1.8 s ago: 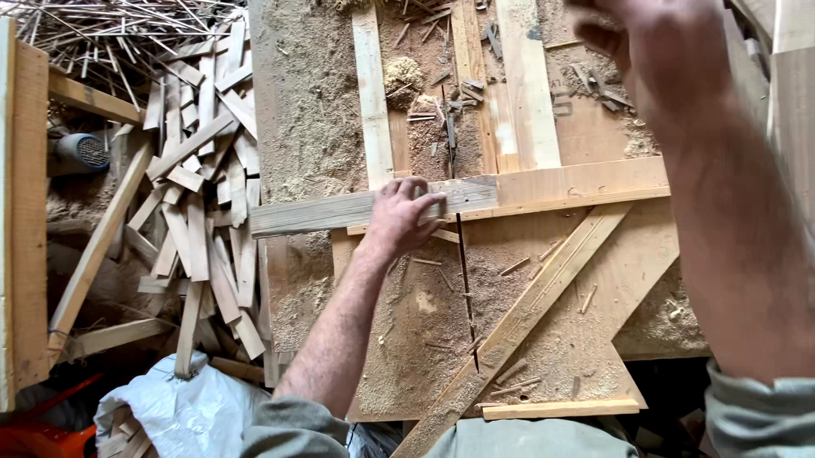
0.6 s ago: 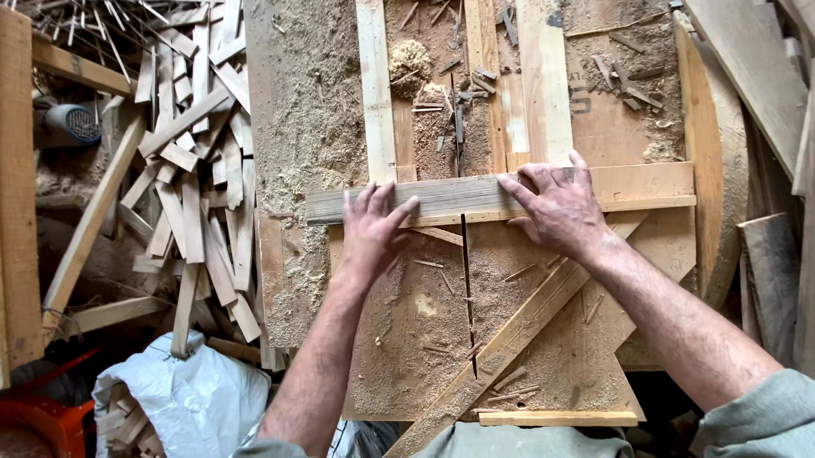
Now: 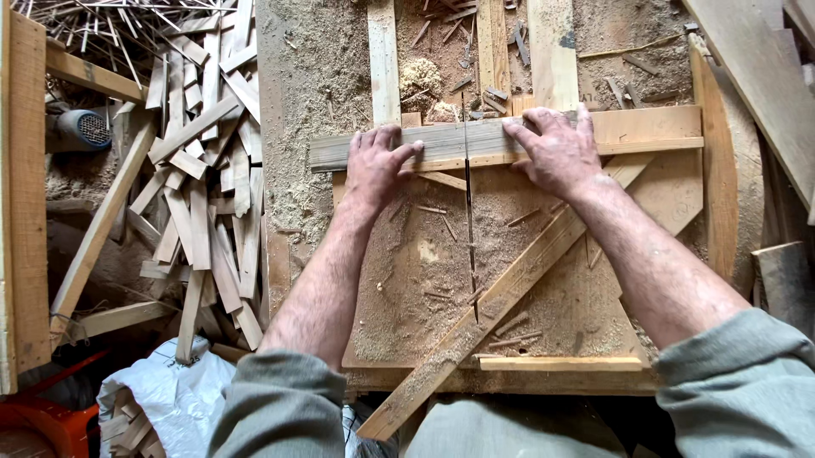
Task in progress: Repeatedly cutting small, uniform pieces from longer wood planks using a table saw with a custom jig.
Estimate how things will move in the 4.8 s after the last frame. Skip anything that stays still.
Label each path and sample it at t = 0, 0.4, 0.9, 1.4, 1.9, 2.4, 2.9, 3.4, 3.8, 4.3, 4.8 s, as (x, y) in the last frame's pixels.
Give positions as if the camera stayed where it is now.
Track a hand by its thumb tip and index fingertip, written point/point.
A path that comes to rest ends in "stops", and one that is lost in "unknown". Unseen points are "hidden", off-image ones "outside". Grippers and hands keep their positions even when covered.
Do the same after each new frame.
wooden crosscut sled jig: (507, 232) (514, 316) (506, 315) (506, 315) (510, 296) (508, 255) (516, 351) stops
grey weathered plank: (439, 142) (393, 230) (461, 223) (488, 222) (492, 195) (490, 150) (438, 227) (489, 215) hidden hidden hidden
short pale wood piece: hidden (519, 212) (465, 416) (465, 416) (465, 416) (465, 416) (465, 416) (465, 416) (450, 422) (425, 370) (389, 339)
short pale wood piece: hidden hidden hidden hidden hidden hidden (541, 303) (620, 364) (467, 442) (429, 399) (379, 364)
left hand: (410, 179)/(419, 151) (401, 265)/(412, 232) (469, 254)/(470, 233) (499, 253)/(497, 231) (416, 236)/(421, 211) (414, 190)/(423, 168) (464, 234)/(414, 216) (473, 309)/(436, 232) (414, 368)/(411, 348) (382, 378)/(378, 353) (405, 362)/(398, 335)
right hand: (520, 167)/(508, 128) (522, 219)/(518, 205) (540, 357)/(537, 342) (513, 261)/(505, 217) (519, 220)/(510, 187) (515, 176)/(513, 145) (550, 286)/(549, 278) (608, 336)/(575, 328) (485, 442)/(472, 407) (435, 410)/(440, 388) (764, 315)/outside

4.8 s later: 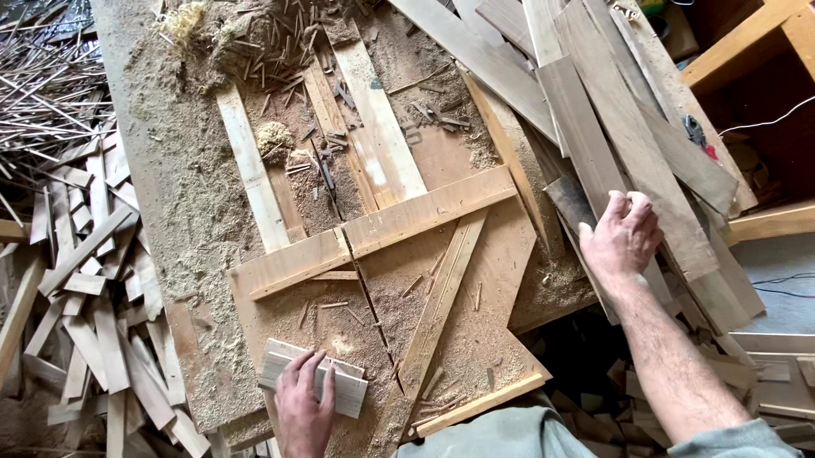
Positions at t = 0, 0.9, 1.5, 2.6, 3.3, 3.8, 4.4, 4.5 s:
wooden crosscut sled jig: (395, 308) (395, 308) (395, 308) (395, 308) (387, 242) (410, 303) stops
short pale wood piece: (316, 359) (281, 362) stops
short pale wood piece: (312, 384) (274, 383) stops
dark brown plank: (596, 165) (361, 263) (307, 347) (245, 279) (230, 225) (245, 281) (337, 255) (337, 255)
left hand: (335, 372)/(323, 351) (356, 281)/(357, 255) (368, 328)/(341, 273) (327, 285)/(325, 246) (309, 234)/(310, 194) (327, 283)/(327, 241) (420, 242)/(414, 222) (418, 243)/(413, 227)
right hand: (580, 226)/(611, 200) (383, 335)/(370, 319) (422, 236)/(428, 226) (370, 242)/(373, 240) (405, 192)/(405, 181) (424, 237)/(420, 230) (454, 244)/(448, 217) (419, 254)/(409, 210)

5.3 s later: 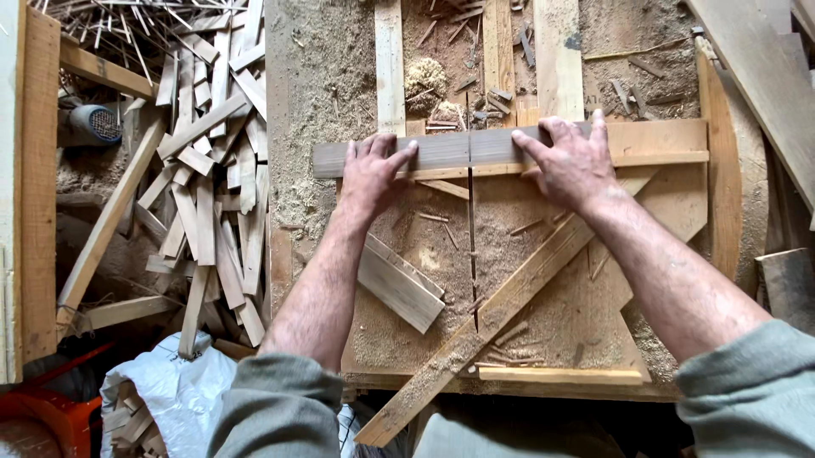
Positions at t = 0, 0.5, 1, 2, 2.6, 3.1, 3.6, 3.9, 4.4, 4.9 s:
wooden crosscut sled jig: (512, 242) (513, 333) (510, 329) (505, 251) (508, 327) stops
dark brown plank: (452, 150) (392, 239) (493, 233) (495, 154) (436, 228) (464, 272) outside outside hidden hidden
short brown wood piece: hidden (526, 236) (458, 396) stops
short brown wood piece: hidden hidden hidden hidden (520, 229) (472, 394) stops
long grey-brown grained plank: outside outside outside outside outside outside outside outside outside (680, 304)
left hand: (407, 189)/(416, 152) (410, 263)/(417, 230) (508, 257)/(514, 229) (427, 197)/(429, 163) (431, 247)/(425, 221) (440, 274)/(438, 267) (505, 374)/(500, 367) (510, 373)/(503, 362) (519, 392)/(517, 376) (616, 305)/(610, 242)
right hand: (526, 173)/(517, 134) (526, 235)/(527, 223) (548, 344)/(548, 335) (524, 175)/(513, 142) (525, 237)/(526, 226) (507, 342)/(514, 313) outside outside outside (562, 426)/(550, 403)

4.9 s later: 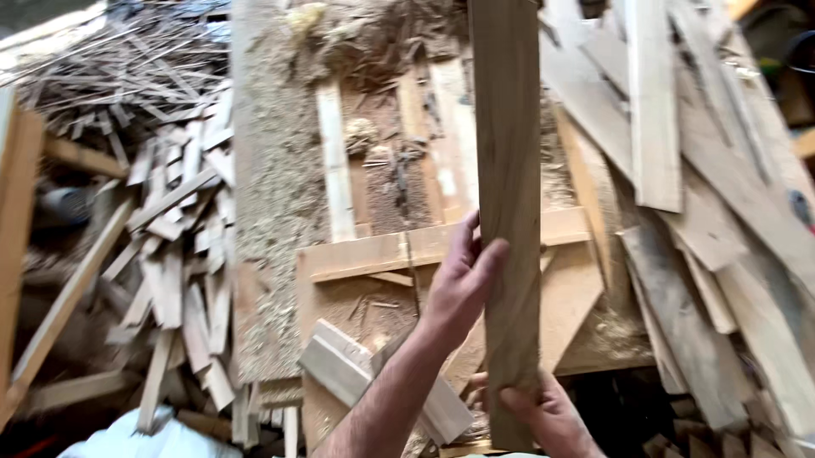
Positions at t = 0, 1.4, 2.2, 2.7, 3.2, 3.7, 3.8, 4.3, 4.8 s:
wooden crosscut sled jig: (446, 333) (446, 333) (446, 248) (452, 287) (457, 314) (457, 314) (457, 314) (457, 314) (449, 311)
long grey-brown grained plank: (508, 216) (314, 259) (305, 200) (301, 230) (299, 257) (323, 255) (338, 250) (383, 246) (388, 241)
small triangular wood offcut: hidden hidden hidden (421, 213) (436, 238) (494, 104) hidden hidden hidden
left hand: (499, 251)/(496, 214) (376, 277)/(375, 241) (374, 227)/(382, 194) (377, 253)/(385, 218) (382, 273)/(384, 247) (404, 265)/(407, 242) (426, 263)/(429, 239) (474, 255)/(473, 242) (364, 280)/(369, 239)
right hand: (503, 391)/(494, 378) (431, 244)/(434, 226) (464, 207)/(463, 194) (454, 216)/(461, 213) (436, 226)/(436, 216) (488, 96)/(485, 96) (534, 90)/(526, 81) (485, 250)/(483, 202) (458, 256)/(446, 220)

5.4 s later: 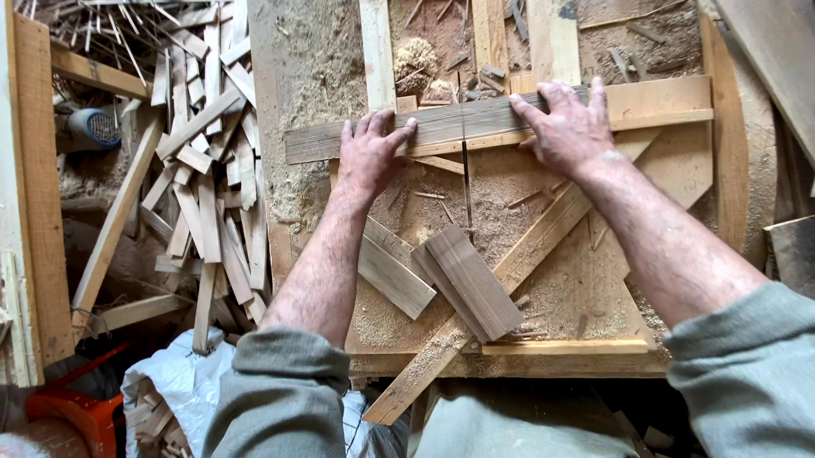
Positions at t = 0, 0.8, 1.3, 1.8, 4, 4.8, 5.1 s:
wooden crosscut sled jig: (507, 216) (513, 300) (513, 300) (507, 265) (520, 318) stops
long grey-brown grained plank: (439, 125) (442, 216) (483, 213) (478, 174) outside hidden hidden
light grained plank: outside outside outside outside outside outside (681, 184)
left hand: (406, 167)/(415, 122) (477, 238)/(485, 209) (517, 231)/(519, 215) (406, 217)/(410, 186) (535, 350)/(536, 334) (537, 373)/(540, 356) (560, 315)/(601, 229)
right hand: (536, 137)/(512, 100) (533, 340)/(530, 327) (530, 252)/(519, 192) (514, 196)/(507, 159) outside outside (567, 419)/(551, 381)

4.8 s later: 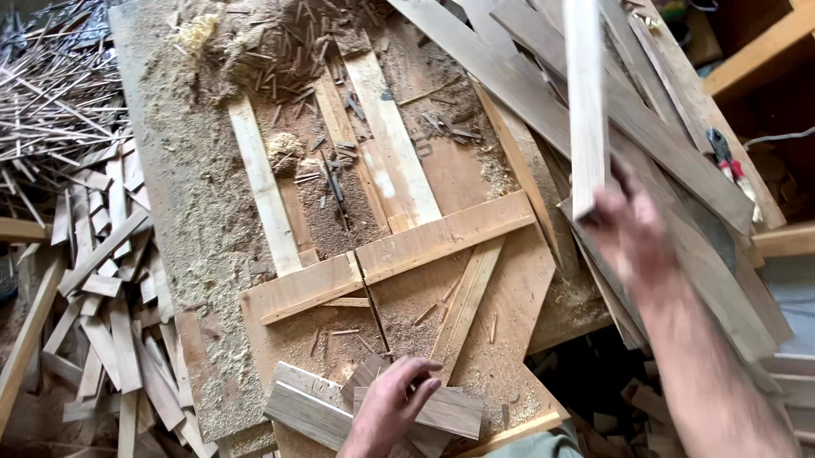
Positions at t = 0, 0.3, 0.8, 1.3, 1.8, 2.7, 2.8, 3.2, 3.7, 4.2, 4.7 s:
wooden crosscut sled jig: (407, 331) (407, 331) (407, 331) (407, 331) (407, 331) (407, 331) (407, 331) (421, 332) (411, 283) (405, 264) (428, 327)
light grained plank: (586, 102) (474, 197) (297, 309) (323, 334) (201, 338) (264, 298) (259, 300) (265, 298) (254, 253) (246, 231) (258, 293)
left hand: (439, 380)/(441, 365) (369, 303)/(411, 239) (293, 332)/(312, 300) (295, 335)/(323, 319) (121, 333)/(148, 284) (233, 324)/(216, 337) (258, 312)/(234, 316) (344, 309)/(340, 268) (331, 268)/(326, 226) (322, 239)/(322, 201) (336, 309)/(333, 268)
right hand: (592, 196)/(600, 156) (464, 409)/(448, 382) (452, 339)/(433, 321) (423, 282)/(417, 238) (398, 425)/(377, 349) (381, 289)/(368, 266) (384, 290)/(368, 267) (403, 280)/(393, 260) (420, 223)/(423, 213) (411, 196)/(414, 190) (374, 260)/(369, 239)

